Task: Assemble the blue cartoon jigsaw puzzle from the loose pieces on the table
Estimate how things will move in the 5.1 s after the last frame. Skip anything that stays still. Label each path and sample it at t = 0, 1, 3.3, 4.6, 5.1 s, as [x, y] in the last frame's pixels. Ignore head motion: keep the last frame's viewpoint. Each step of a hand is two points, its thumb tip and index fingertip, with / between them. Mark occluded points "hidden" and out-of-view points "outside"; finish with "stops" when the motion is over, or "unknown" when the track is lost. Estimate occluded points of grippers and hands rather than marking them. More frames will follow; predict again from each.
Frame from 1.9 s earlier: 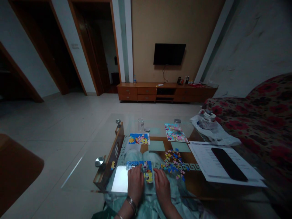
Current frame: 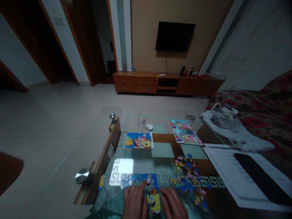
small blue and pink jigsaw piece: hidden hidden [196, 204] [170, 189] [202, 200]
left hand: [142, 197]/[146, 183] [144, 199]/[151, 189] [146, 202]/[150, 192] [145, 199]/[150, 191] unknown
right hand: [163, 199]/[157, 193] [161, 197]/[156, 192] [202, 212]/[194, 204] [169, 190]/[166, 187] [205, 205]/[196, 196]

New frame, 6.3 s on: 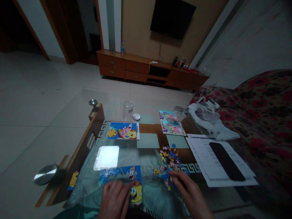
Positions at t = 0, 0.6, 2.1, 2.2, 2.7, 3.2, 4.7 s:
small blue and pink jigsaw piece: [171, 178] [138, 176] stops
left hand: [126, 193]/[132, 185] [125, 188]/[132, 182] [131, 190]/[135, 185] [130, 190]/[135, 184] [134, 190]/[136, 189] [134, 193]/[136, 191] [133, 193]/[137, 191]
right hand: [173, 178]/[168, 176] [139, 169]/[138, 175] [138, 171]/[136, 173] [139, 170]/[136, 173] [140, 175]/[133, 171] [140, 177]/[133, 171] [141, 177]/[134, 173]

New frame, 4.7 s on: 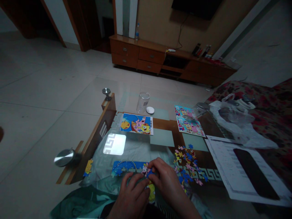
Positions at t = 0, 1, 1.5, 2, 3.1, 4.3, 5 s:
small blue and pink jigsaw piece: [149, 173] [150, 176] [148, 184] [146, 186] [150, 178] [148, 174] [154, 176]
left hand: [149, 195]/[151, 192] [150, 194]/[154, 187] [146, 195]/[149, 199] [144, 190]/[146, 196] [142, 189]/[148, 188] [142, 189]/[149, 188] [146, 190]/[151, 192]
right hand: [155, 176]/[148, 171] [151, 173]/[151, 175] [153, 190]/[149, 190] [150, 188]/[147, 192] [156, 177]/[152, 179] [155, 177]/[151, 178] [160, 177]/[156, 179]

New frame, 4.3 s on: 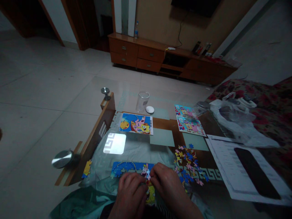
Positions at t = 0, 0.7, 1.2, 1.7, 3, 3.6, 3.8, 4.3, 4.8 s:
small blue and pink jigsaw piece: [148, 175] [154, 177] [161, 177] stops
right hand: [155, 178]/[151, 179] [160, 177]/[156, 180] [167, 181]/[164, 183] [166, 179]/[163, 184] stops

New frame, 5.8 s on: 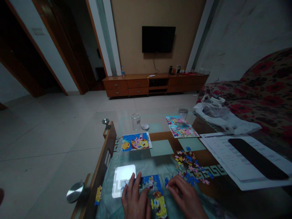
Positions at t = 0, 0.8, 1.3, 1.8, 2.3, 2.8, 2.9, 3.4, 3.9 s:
left hand: [143, 196]/[148, 191] [143, 199]/[150, 190] [144, 199]/[152, 190] [144, 198]/[151, 189] [147, 195]/[150, 188] [149, 196]/[150, 189] stops

